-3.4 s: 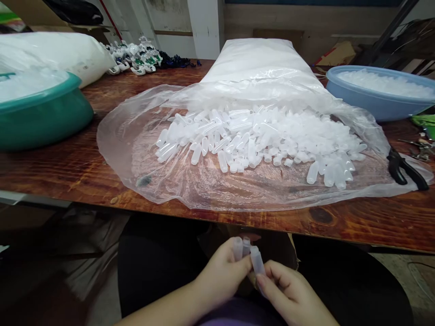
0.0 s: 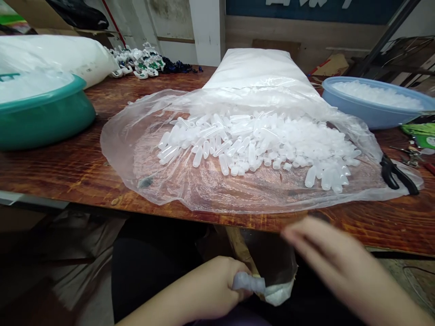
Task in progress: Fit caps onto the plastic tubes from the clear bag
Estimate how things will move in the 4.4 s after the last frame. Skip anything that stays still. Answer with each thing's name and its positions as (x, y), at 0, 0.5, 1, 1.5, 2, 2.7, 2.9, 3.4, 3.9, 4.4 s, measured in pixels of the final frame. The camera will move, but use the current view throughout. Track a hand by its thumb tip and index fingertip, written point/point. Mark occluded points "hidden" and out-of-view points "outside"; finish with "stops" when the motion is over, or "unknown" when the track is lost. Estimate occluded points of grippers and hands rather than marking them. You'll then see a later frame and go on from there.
bunch of translucent plastic tubes: (247, 283) (249, 278) (258, 304) (267, 301) (263, 293) (266, 269) (264, 267) (270, 307) (275, 316) (274, 311)
small translucent plastic cap: (287, 166) (285, 176) (259, 286) (274, 295) (268, 290) hidden hidden hidden hidden hidden
small translucent plastic cap: (277, 164) (277, 164) (277, 164) (277, 164) (277, 164) (277, 165) (278, 168) (277, 200) (275, 240) (273, 293)
left hand: (243, 295)/(246, 302) (249, 297)/(251, 297) outside (266, 323)/outside (257, 316)/(248, 320) (266, 286)/(262, 282) (262, 294)/(262, 285) outside outside outside
right hand: (284, 233)/(279, 241) (287, 184)/(281, 173) (272, 310)/(255, 310) (271, 285)/(270, 296) (271, 294)/(266, 298) (271, 162)/(276, 162) (276, 173)/(273, 164) (280, 300)/(262, 309) (271, 289)/(275, 308) (279, 304)/(257, 295)

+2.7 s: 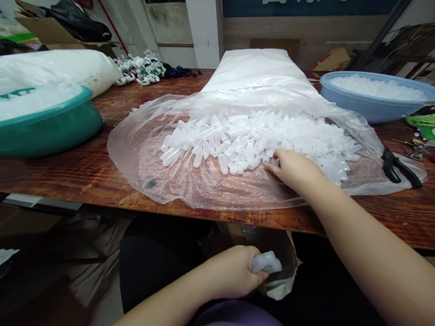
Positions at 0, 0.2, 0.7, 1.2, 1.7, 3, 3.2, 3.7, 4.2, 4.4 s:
bunch of translucent plastic tubes: (266, 264) (264, 261) (268, 298) (272, 305) (272, 302) (268, 304) (271, 311) (272, 272) hidden hidden
small translucent plastic cap: (275, 162) (275, 166) (274, 196) (272, 234) (270, 284) (277, 299) (276, 297) hidden hidden hidden
left hand: (265, 279)/(262, 276) (261, 286)/(261, 278) outside/(271, 319) outside outside outside outside (279, 311)/(261, 294) (277, 271)/(275, 246) (206, 193)/(213, 194)
right hand: (269, 160)/(274, 159) (273, 170)/(270, 162) (276, 291)/(259, 299) (269, 281)/(273, 299) (277, 294)/(255, 286) (269, 304)/(261, 292) (271, 302)/(262, 304) (293, 264)/(280, 264) (280, 161)/(279, 159) (275, 162)/(278, 161)

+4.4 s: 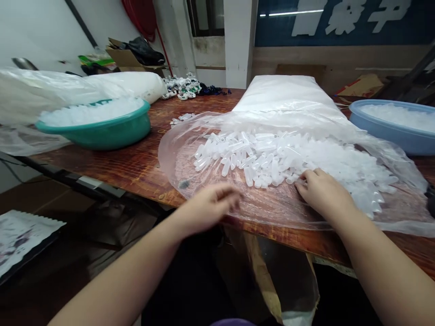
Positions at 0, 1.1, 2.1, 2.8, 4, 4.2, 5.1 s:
small bunch of translucent plastic tubes: hidden (192, 152) (266, 280) (270, 281) (278, 260) (272, 263) (259, 270)
small translucent plastic cap: hidden (296, 217) hidden (290, 291) hidden hidden hidden
small translucent plastic cap: hidden hidden hidden hidden hidden (289, 180) (278, 226)
left hand: (237, 201)/(241, 203) (193, 157)/(190, 148) (279, 313)/(273, 298) (276, 303)/(280, 293) (292, 270)/(295, 258) (289, 266)/(286, 265) (273, 253)/(268, 267)
right hand: (299, 181)/(302, 181) (293, 221)/(295, 216) unknown

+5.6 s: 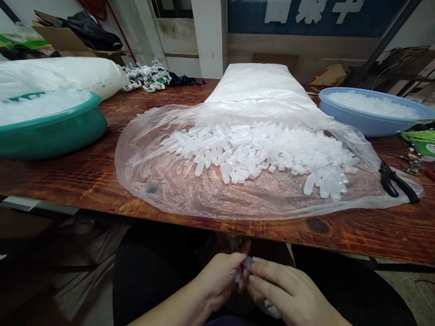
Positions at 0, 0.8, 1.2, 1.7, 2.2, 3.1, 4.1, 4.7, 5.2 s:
small bunch of translucent plastic tubes: (241, 265) (245, 256) (246, 259) (252, 248) (244, 251) (253, 265) (254, 262) (260, 258) hidden
small translucent plastic cap: (249, 264) (265, 263) (265, 271) (271, 256) hidden hidden hidden hidden hidden
small translucent plastic cap: hidden hidden hidden hidden (295, 169) (262, 271) (260, 266) (265, 261) hidden
right hand: (266, 292)/(247, 279) (265, 261)/(260, 267) (261, 250)/(267, 285) (269, 260)/(275, 285) (291, 166)/(298, 165) (264, 275)/(257, 270) (263, 258)/(259, 271) (265, 254)/(269, 276) (245, 184)/(242, 179)

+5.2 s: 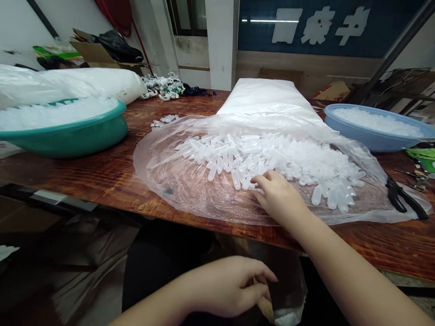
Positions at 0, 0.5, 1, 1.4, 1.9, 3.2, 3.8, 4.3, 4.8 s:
translucent plastic tube: hidden hidden hidden (274, 232) (268, 276) (278, 292) hidden hidden hidden
small translucent plastic cap: hidden (264, 204) (271, 198) (291, 234) (292, 281) (288, 294) hidden hidden hidden
left hand: (265, 280)/(279, 279) (238, 164)/(245, 152) (252, 161)/(251, 162) (265, 237)/(276, 232) (273, 284)/(284, 281) (276, 296)/(285, 291) (259, 264)/(283, 258) (232, 182)/(246, 170) (233, 184)/(246, 175)
right hand: (257, 190)/(254, 186) (262, 204)/(262, 201) (272, 202)/(268, 194) (292, 239)/(289, 228) (295, 290)/(287, 277) (287, 272)/(280, 295) (279, 189)/(270, 183) (271, 184)/(265, 179) (278, 186)/(278, 183)

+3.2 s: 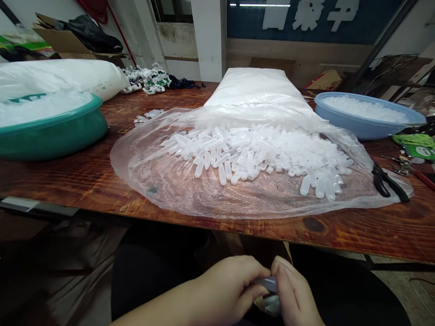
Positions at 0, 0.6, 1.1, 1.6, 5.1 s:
left hand: (262, 289)/(271, 283) (244, 260)/(269, 251) (219, 178)/(234, 164) (220, 180)/(234, 170) (255, 273)/(245, 267)
right hand: (274, 264)/(267, 287) (266, 182)/(257, 177) (259, 177)/(254, 172) (265, 179)/(265, 176) (259, 190)/(258, 185)

